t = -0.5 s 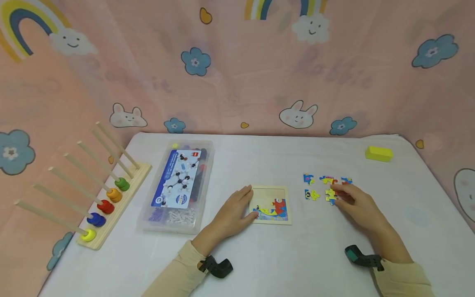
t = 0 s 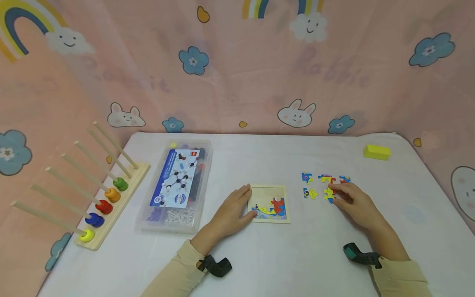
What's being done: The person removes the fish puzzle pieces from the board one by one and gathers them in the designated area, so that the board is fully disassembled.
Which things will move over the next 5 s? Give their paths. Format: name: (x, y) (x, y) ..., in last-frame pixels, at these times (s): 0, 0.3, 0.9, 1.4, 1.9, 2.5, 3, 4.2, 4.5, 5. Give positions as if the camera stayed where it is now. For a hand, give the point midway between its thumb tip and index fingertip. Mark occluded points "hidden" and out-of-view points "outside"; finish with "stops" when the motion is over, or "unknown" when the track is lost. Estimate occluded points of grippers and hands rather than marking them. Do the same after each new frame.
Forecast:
red fish-tail puzzle piece: (278, 205) (278, 205) (278, 205) (278, 205) (278, 205) (278, 205) (279, 204) (279, 202) (290, 198) (323, 195)
right hand: (335, 192) (336, 193) (337, 191) (328, 191) (308, 197) (284, 201) (283, 204) (286, 200) (296, 197) (328, 194)

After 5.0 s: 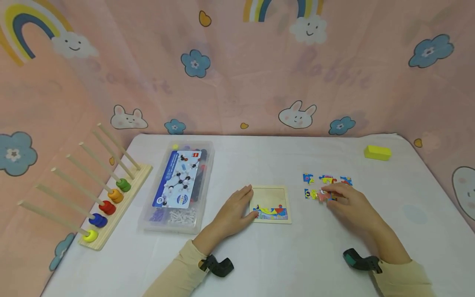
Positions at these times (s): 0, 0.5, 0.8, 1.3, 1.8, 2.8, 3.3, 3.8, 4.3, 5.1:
red fish-tail puzzle piece: (324, 196) (346, 196) (350, 197) stops
right hand: (329, 195) (352, 194) (355, 196) (355, 195) (356, 195) (309, 198) (273, 207) (264, 209) stops

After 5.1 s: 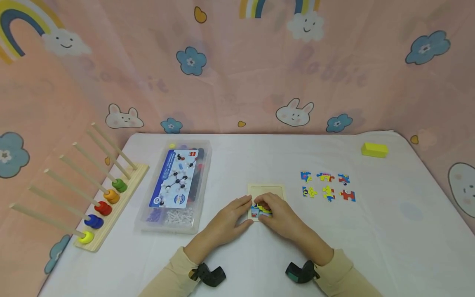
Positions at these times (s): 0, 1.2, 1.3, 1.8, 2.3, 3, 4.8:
light blue corner puzzle piece: (255, 210) (282, 207) (287, 207) (311, 208) stops
right hand: (263, 208) (287, 205) (292, 205) (316, 206) (315, 207) (295, 207) (273, 212)

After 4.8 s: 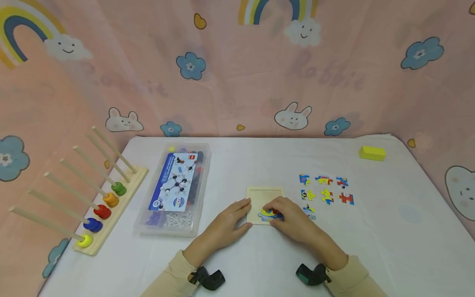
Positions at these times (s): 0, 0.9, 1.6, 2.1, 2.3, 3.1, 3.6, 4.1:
yellow and blue edge puzzle piece: (268, 214) (317, 210) (330, 213) stops
right hand: (272, 214) (321, 209) (333, 214) (321, 212) (309, 214) (283, 213) stops

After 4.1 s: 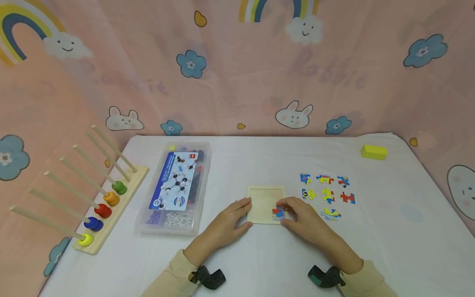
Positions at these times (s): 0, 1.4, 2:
red and blue corner puzzle piece: (278, 213) (336, 210) (352, 214)
right hand: (284, 212) (339, 209) (356, 212)

